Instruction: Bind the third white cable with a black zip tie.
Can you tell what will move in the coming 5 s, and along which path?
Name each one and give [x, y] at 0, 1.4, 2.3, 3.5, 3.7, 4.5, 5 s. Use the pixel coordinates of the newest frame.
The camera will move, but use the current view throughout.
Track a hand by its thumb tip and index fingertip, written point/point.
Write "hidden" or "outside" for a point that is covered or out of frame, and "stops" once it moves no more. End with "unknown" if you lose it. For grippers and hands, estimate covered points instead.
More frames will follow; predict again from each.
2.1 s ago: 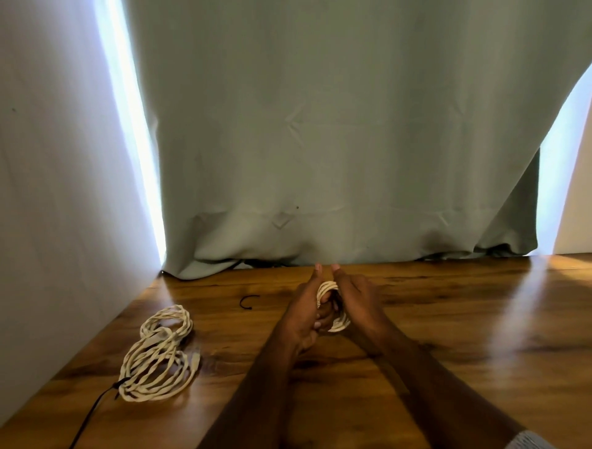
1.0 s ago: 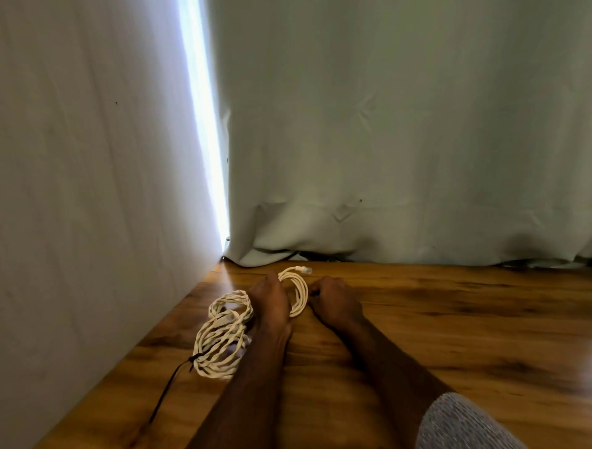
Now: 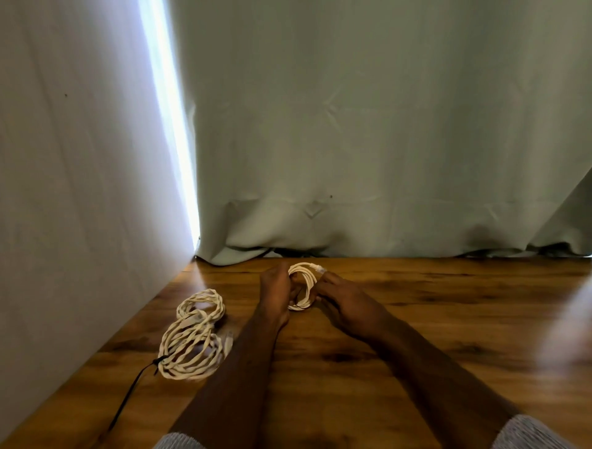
smooth white coiled cable: [302, 286] [318, 301] [330, 303] [328, 296] [328, 299] [330, 298] [331, 305]
black zip tie: hidden [317, 270] hidden [323, 283] [326, 277] [327, 279] [331, 283]
left hand: [287, 267]/[299, 270] [315, 271]/[325, 282] [334, 271]/[332, 279] [324, 269]/[328, 273] [327, 272]/[331, 275] [327, 270]/[331, 273] [331, 277]/[336, 281]
right hand: [317, 297]/[308, 295] [321, 274]/[314, 270] [332, 272]/[331, 267] [336, 265]/[329, 272] [319, 285]/[318, 280] [324, 291]/[322, 286] [333, 280]/[337, 270]

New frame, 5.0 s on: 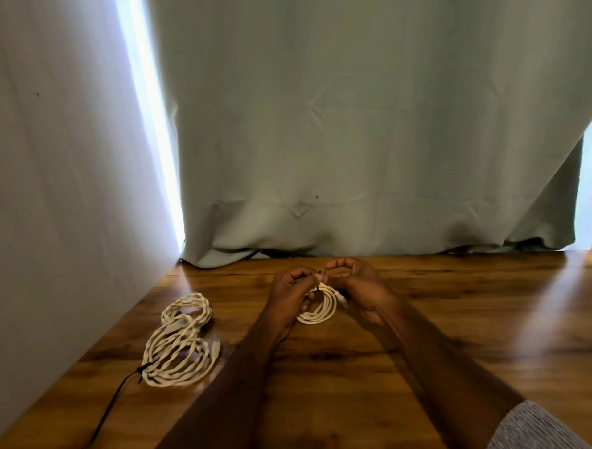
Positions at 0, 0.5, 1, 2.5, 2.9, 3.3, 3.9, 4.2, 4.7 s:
black zip tie: [318, 282] [319, 279] [319, 281] [321, 283] [329, 274] [329, 272] [328, 269] [327, 271] [326, 274]
left hand: [318, 276]/[323, 281] [319, 274]/[324, 277] [321, 275]/[325, 277] [321, 277]/[321, 282] [320, 269]/[322, 269] [320, 268]/[332, 262] [329, 274]/[331, 271] [317, 274]/[320, 275] [321, 266]/[324, 274]
right hand: [320, 280]/[324, 269] [320, 274]/[322, 270] [322, 276]/[322, 270] [323, 273]/[321, 271] [332, 261]/[330, 265] [334, 256]/[332, 261] [334, 256]/[330, 259] [319, 271]/[319, 262] [327, 261]/[324, 264]

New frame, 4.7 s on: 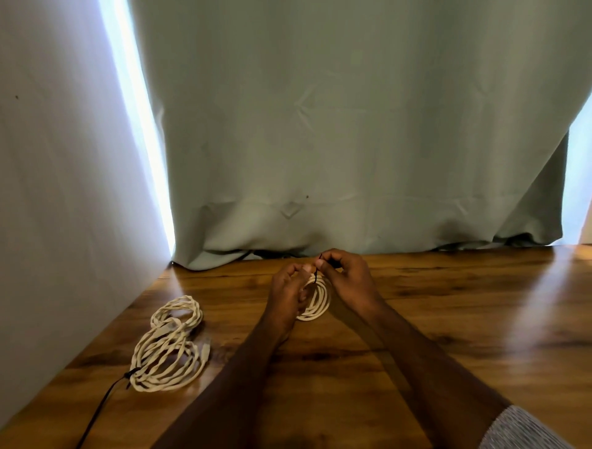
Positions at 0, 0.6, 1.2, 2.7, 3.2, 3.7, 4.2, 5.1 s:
smooth white coiled cable: [314, 299] [322, 301] [325, 301] [321, 305] [331, 311] [326, 313] [324, 315] [322, 311]
black zip tie: [316, 274] [322, 270] [324, 271] [323, 282] [335, 288] [329, 287] [329, 290] [324, 288]
left hand: [310, 266]/[314, 274] [316, 272]/[319, 278] [319, 273]/[322, 269] [318, 284]/[324, 279] [332, 291]/[337, 282] [326, 293]/[331, 288] [325, 297]/[330, 294] [322, 292]/[327, 290]
right hand: [317, 261]/[314, 265] [321, 259]/[320, 268] [322, 256]/[322, 265] [324, 268]/[319, 264] [349, 244]/[344, 246] [333, 283]/[329, 271] [333, 283]/[328, 284] [327, 285]/[324, 284]

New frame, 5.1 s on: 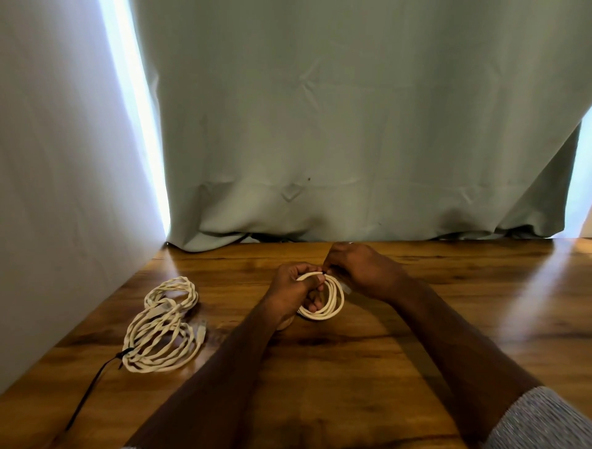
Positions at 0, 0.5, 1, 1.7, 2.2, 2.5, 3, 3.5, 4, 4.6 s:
smooth white coiled cable: [321, 296] [324, 295] [325, 294] [325, 295] [328, 298] [334, 306] [332, 305] [336, 311] [322, 289] [316, 298]
black zip tie: [324, 273] [326, 271] [326, 270] [326, 271] [330, 273] [338, 281] [338, 280] [346, 288] [323, 264] [316, 279]
left hand: [321, 277]/[327, 275] [321, 274]/[325, 270] [321, 274]/[325, 269] [322, 274]/[325, 271] [329, 278]/[332, 277] [339, 286]/[342, 283] [336, 285]/[340, 284] [344, 294]/[344, 289] [324, 271]/[325, 267] [304, 272]/[310, 270]
right hand: [327, 271]/[324, 269] [325, 266]/[329, 266] [322, 271]/[330, 269] [329, 270]/[324, 269] [334, 273]/[327, 268] [341, 281]/[340, 273] [340, 276]/[338, 277] [348, 295]/[350, 287] [324, 269]/[329, 267] [322, 287]/[319, 278]

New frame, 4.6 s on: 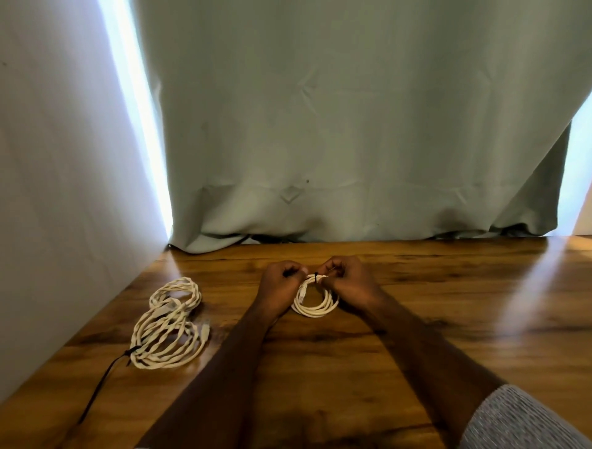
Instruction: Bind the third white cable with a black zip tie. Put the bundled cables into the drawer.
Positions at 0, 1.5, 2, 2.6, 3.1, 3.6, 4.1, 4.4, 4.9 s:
smooth white coiled cable: [315, 296] [275, 335] [291, 342] [565, 407] hidden hidden hidden hidden hidden
black zip tie: [315, 278] [284, 317] [298, 319] [587, 377] hidden hidden hidden hidden hidden
large twisted white cable bundle: [166, 338] [190, 332] [211, 336] [438, 347] outside hidden hidden hidden hidden
left hand: [304, 271]/[309, 269] [178, 331]/[162, 323] [199, 327]/[181, 325] [416, 332]/[405, 339] outside unknown
right hand: [321, 285]/[318, 277] [284, 323]/[289, 319] [295, 327]/[304, 325] [565, 381]/[583, 376] unknown

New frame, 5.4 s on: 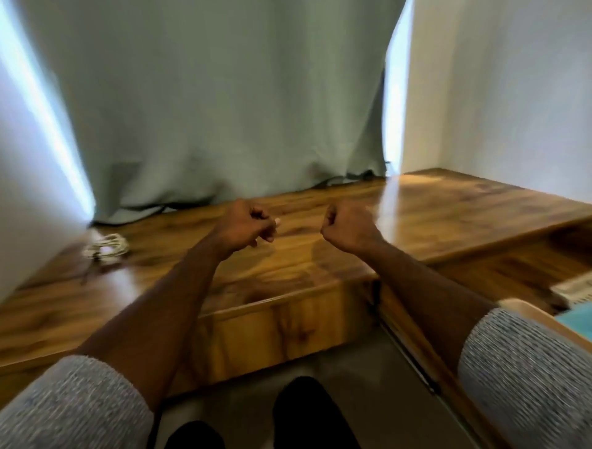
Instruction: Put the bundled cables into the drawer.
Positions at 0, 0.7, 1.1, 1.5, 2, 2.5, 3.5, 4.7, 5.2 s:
small twisted white cable bundle: [106, 248] [106, 248] [105, 249] [170, 237] [349, 218] outside outside outside outside
wooden drawer: [509, 296] [509, 296] [509, 296] [509, 296] [509, 296] [509, 296] [509, 296] [559, 327] [500, 286]
left hand: [278, 221]/[272, 230] [73, 240]/[69, 251] [78, 249]/[74, 258] [130, 231]/[128, 243] [314, 211]/[309, 220] [533, 245]/[522, 254] outside outside [474, 325]/[490, 298]
right hand: [327, 228]/[329, 231] [125, 234]/[133, 234] [113, 246]/[122, 243] [174, 228]/[186, 226] [359, 213]/[366, 214] outside outside outside [502, 291]/[524, 269]

